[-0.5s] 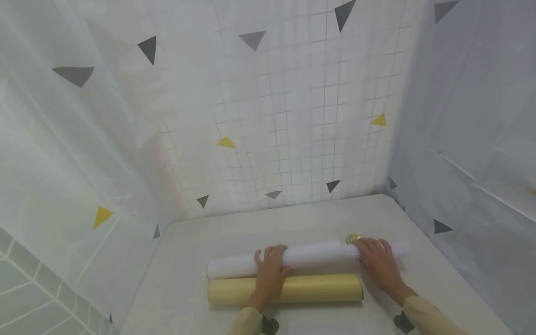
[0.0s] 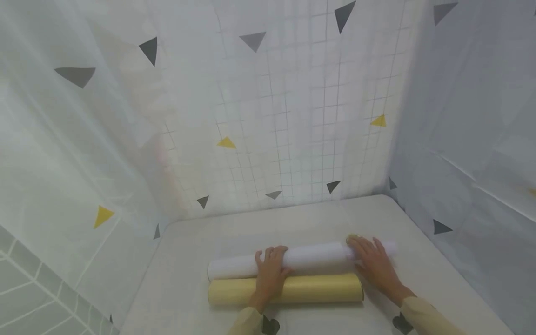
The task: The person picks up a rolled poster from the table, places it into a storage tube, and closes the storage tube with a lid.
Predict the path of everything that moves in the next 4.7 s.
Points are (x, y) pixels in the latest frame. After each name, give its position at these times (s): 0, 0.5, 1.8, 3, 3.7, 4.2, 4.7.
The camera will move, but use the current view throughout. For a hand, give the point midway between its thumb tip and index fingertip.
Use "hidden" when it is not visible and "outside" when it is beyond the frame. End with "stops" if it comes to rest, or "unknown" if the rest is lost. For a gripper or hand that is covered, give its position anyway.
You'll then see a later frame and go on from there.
white rolled poster: (362, 250) (360, 250) (353, 252) (352, 252) (349, 255) (348, 254) hidden
right hand: (359, 253) (377, 252) (362, 252) (358, 251) (353, 254) (354, 249) (350, 248)

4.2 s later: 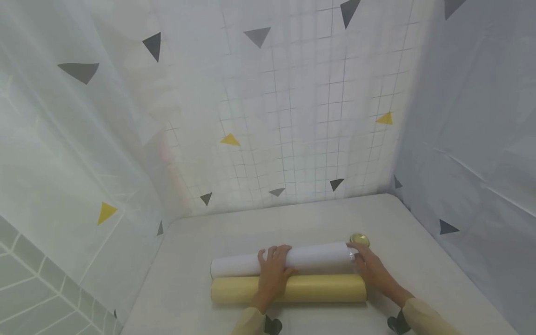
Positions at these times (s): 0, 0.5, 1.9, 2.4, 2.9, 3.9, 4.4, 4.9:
round gold lid: (359, 241) (359, 241) (360, 245) (364, 255) (365, 255) (356, 256) hidden hidden
right hand: (358, 249) (353, 248) (371, 253) (371, 255) (372, 254) (360, 258) (361, 250) (352, 247)

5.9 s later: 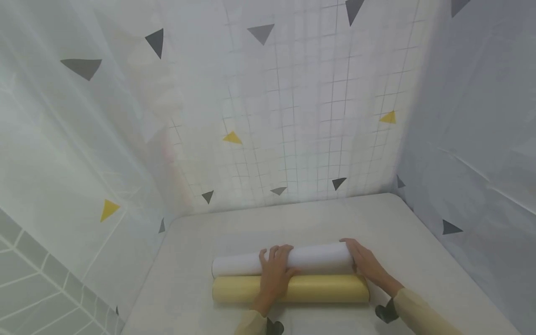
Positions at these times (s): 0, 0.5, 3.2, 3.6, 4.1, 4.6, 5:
right hand: (350, 241) (345, 254) (342, 251) (340, 243) stops

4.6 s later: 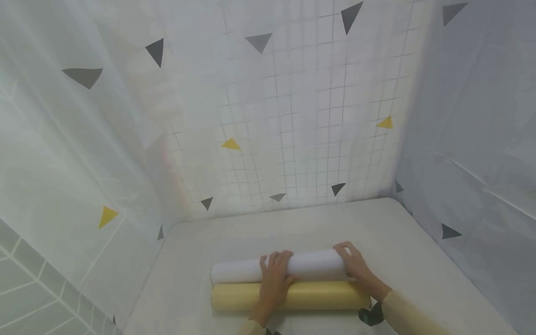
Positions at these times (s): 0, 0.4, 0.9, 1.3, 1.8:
right hand: (342, 247) (339, 249) (330, 261) (330, 263) unknown

